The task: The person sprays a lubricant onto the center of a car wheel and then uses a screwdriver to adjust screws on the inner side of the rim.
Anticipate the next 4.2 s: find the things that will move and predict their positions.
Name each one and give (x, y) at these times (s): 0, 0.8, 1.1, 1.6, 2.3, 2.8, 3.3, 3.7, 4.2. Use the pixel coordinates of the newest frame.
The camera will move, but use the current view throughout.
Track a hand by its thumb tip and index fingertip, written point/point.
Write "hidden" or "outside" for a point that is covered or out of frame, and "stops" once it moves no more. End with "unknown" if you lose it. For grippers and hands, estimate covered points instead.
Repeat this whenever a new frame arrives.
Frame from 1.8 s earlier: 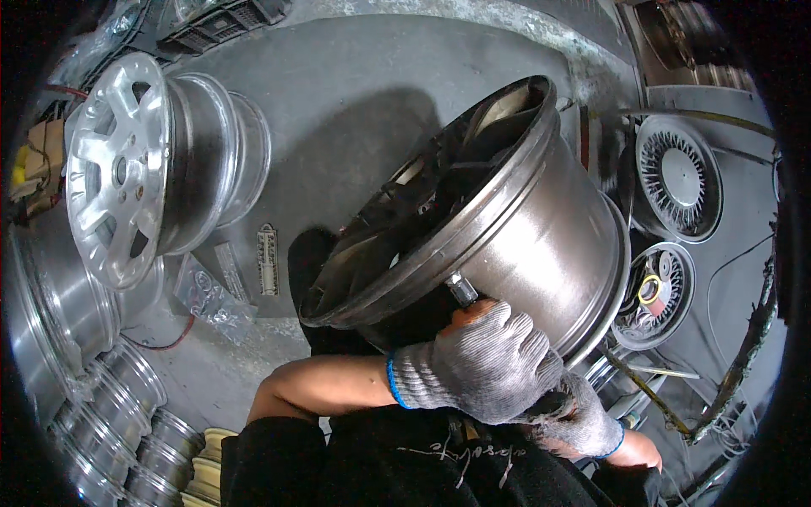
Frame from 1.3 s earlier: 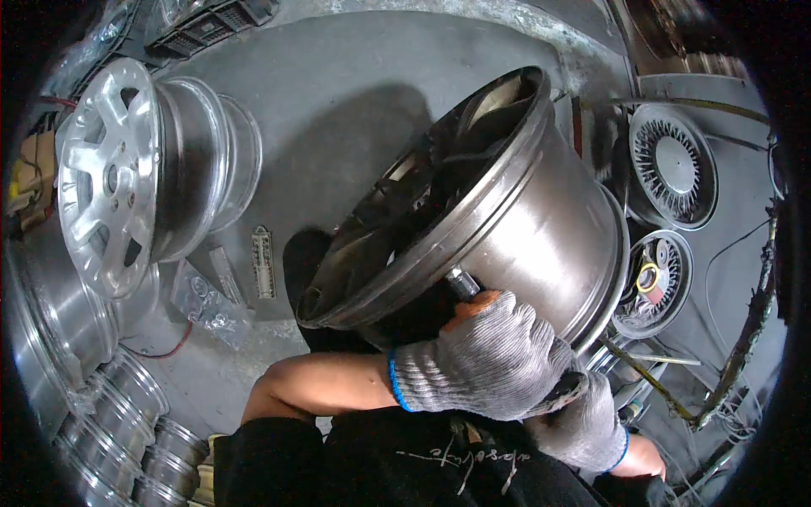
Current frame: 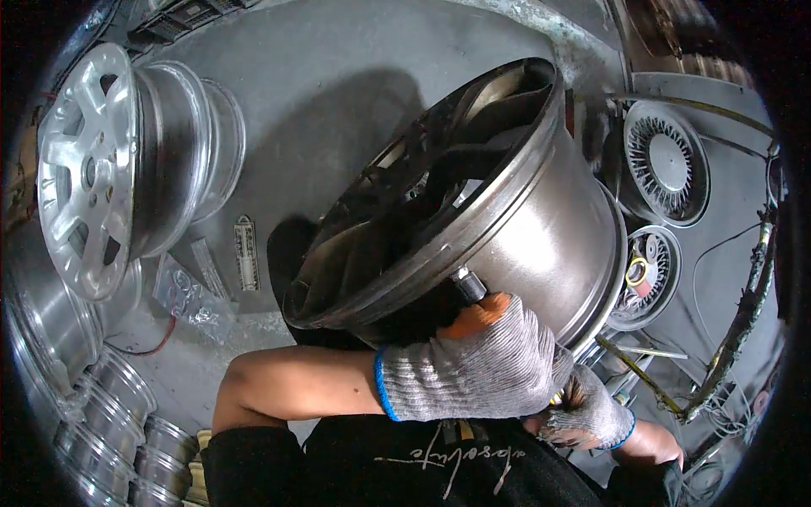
dark bronze alloy wheel rim: (469, 218) (468, 219) (466, 222) (465, 217) (467, 219) (465, 219) (463, 222) (474, 231) (530, 274)
orange-handled socket screwdriver: (521, 347) (522, 347) (529, 344) (528, 345) (530, 341) (525, 345) (530, 345) (534, 337) (531, 357)
left hand: (535, 363)/(528, 346) (531, 368)/(522, 350) (530, 372)/(531, 347) (541, 362)/(528, 345) (504, 424)/(512, 402) (545, 367)/(539, 346) (513, 404)/(521, 379) (533, 364)/(525, 343) (495, 382)/(531, 359)
right hand: (521, 430)/(511, 385) (521, 405)/(535, 352) (522, 413)/(522, 379) (524, 428)/(520, 389) (519, 423)/(540, 357) (525, 413)/(530, 375) (520, 437)/(512, 405) (531, 421)/(527, 369) (528, 407)/(536, 364)

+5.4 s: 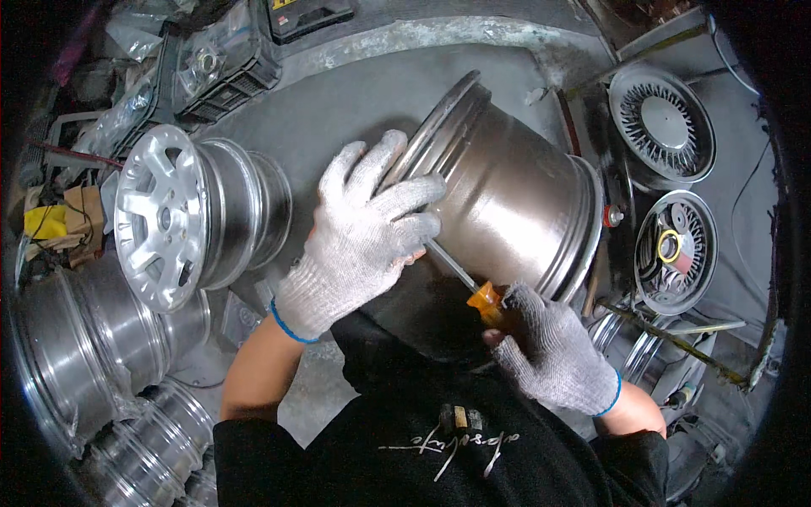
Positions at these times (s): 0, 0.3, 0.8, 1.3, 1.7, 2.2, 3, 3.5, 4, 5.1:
dark bronze alloy wheel rim: (484, 222) (473, 221) (460, 221) (459, 221) (463, 219) (468, 217) (469, 217) (470, 215) (467, 212) (460, 209)
orange-handled socket screwdriver: (480, 294) (504, 316) (508, 347) (503, 343) (492, 337) (485, 328) (483, 333) (479, 317) (482, 306) (493, 305)
left hand: (415, 254)/(426, 227) (424, 281)/(447, 262) (450, 334)/(460, 306) (451, 328)/(454, 297) (452, 331)/(457, 286) (453, 327)/(456, 273) (453, 317)/(456, 284) (440, 309)/(450, 270) (443, 306)/(452, 262) (453, 305)/(460, 263)
right hand: (500, 333)/(509, 308) (524, 359)/(531, 323) (528, 395)/(529, 351) (519, 395)/(523, 343) (509, 399)/(509, 337) (502, 392)/(501, 328) (502, 398)/(498, 336) (507, 374)/(498, 318) (514, 356)/(503, 308) (507, 354)/(506, 312)

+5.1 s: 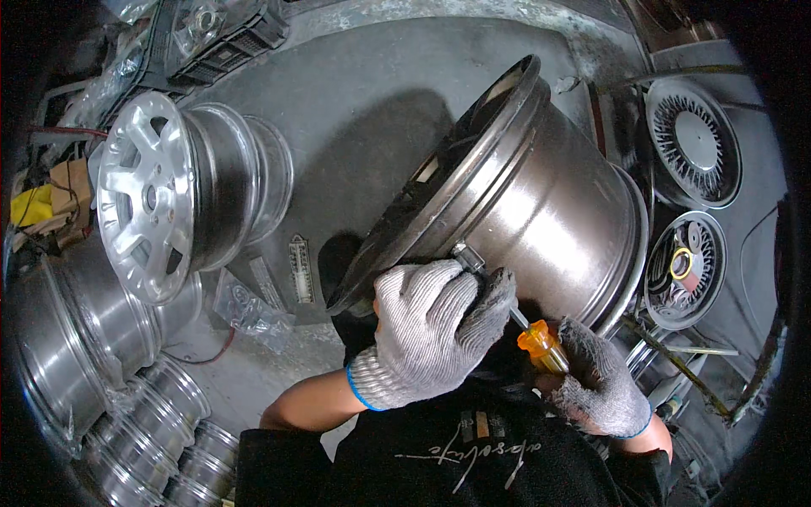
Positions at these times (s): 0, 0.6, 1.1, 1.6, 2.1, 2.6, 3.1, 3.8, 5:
left hand: (484, 324)/(500, 284) (491, 326)/(514, 288) (500, 328)/(517, 292) (506, 324)/(530, 285) (502, 321)/(525, 287) (504, 323)/(527, 290) (506, 322)/(535, 284) stops
right hand: (536, 386)/(538, 336) (551, 394)/(548, 326) (537, 387)/(540, 331) (543, 391)/(553, 332) (553, 388)/(535, 340) (539, 394)/(526, 347) (537, 376)/(549, 331) (536, 388)/(542, 334) (534, 378)/(548, 333)

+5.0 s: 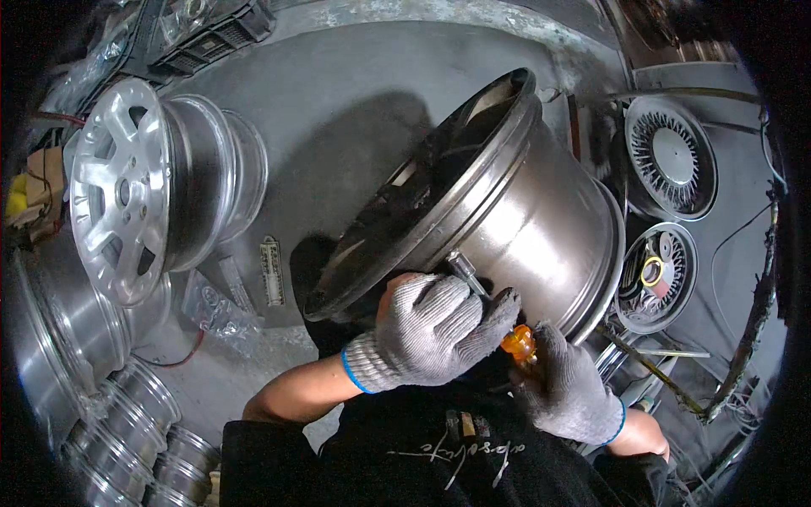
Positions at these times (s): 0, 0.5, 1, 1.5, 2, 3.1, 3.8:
dark bronze alloy wheel rim: (482, 224) (483, 226) (480, 227) (482, 225) (486, 227) (497, 234) (502, 224)
orange-handled socket screwdriver: (512, 335) (515, 340) (517, 332) (518, 335) (517, 325) (526, 304) (512, 345)
left hand: (488, 331)/(519, 297) (481, 327)/(521, 301) (483, 326)/(517, 298) (490, 324)/(518, 300) (491, 323)/(520, 294) (494, 313)/(526, 281) (481, 343)/(515, 325)
right hand: (514, 381)/(526, 339) (537, 396)/(502, 363) (517, 382)/(526, 324) (532, 397)/(510, 351) (521, 374)/(532, 317) (534, 344)/(550, 297) (513, 399)/(522, 345)

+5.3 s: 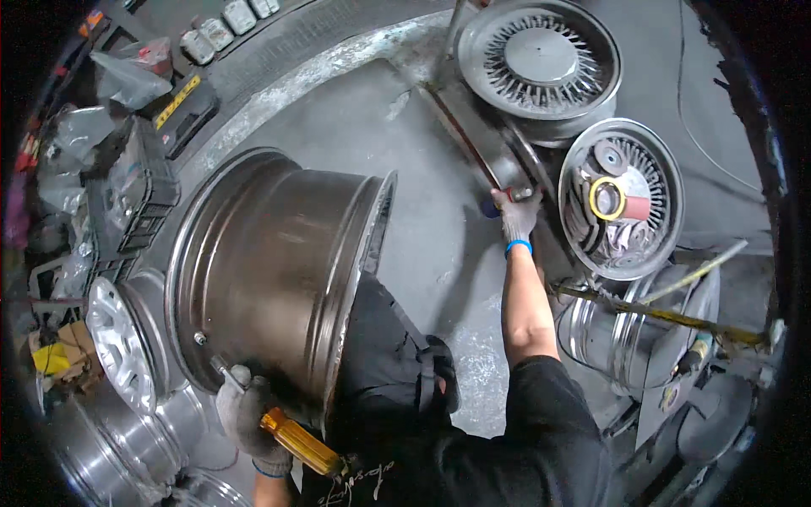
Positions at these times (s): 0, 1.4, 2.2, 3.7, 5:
dark bronze alloy wheel rim: (279, 281) (272, 331) (272, 333) (271, 331) (284, 270)
orange-handled socket screwdriver: (275, 422) (332, 411) (332, 411) (331, 412) (270, 408)
lubricant spray can with red straw: (506, 200) (256, 310) (250, 293) (247, 288) (528, 214)
left hand: (276, 395)/(267, 380) (329, 399)/(302, 396) (332, 397)/(305, 397) (331, 397)/(302, 397) (265, 407)/(257, 384)
right hand: (501, 195)/(540, 191) (306, 314)/(228, 354) (295, 295)/(219, 332) (287, 289)/(215, 327) (519, 218)/(542, 204)

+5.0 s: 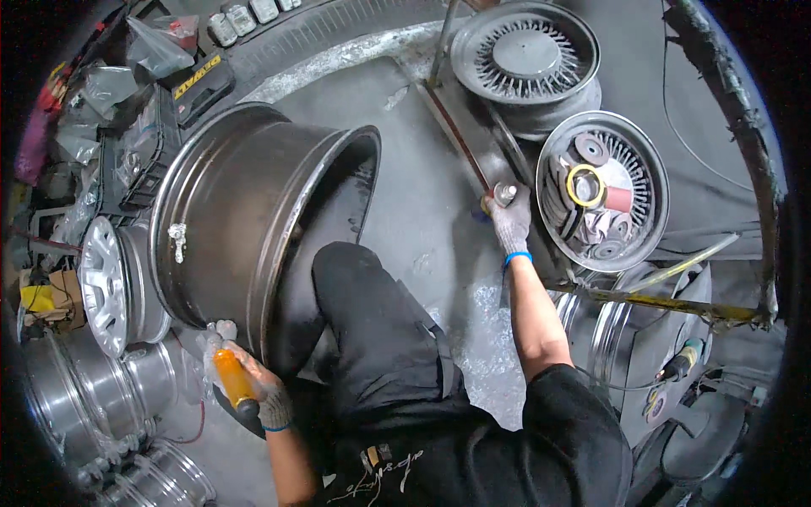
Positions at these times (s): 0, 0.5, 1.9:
dark bronze alloy wheel rim: (260, 234) (228, 244) (277, 254)
orange-handled socket screwdriver: (229, 368) (248, 361) (227, 346)
left hand: (225, 367)/(220, 341) (218, 358)/(227, 329) (215, 316)/(215, 311)
right hand: (490, 201)/(514, 188) (496, 212)/(519, 198) (317, 218)/(348, 191)

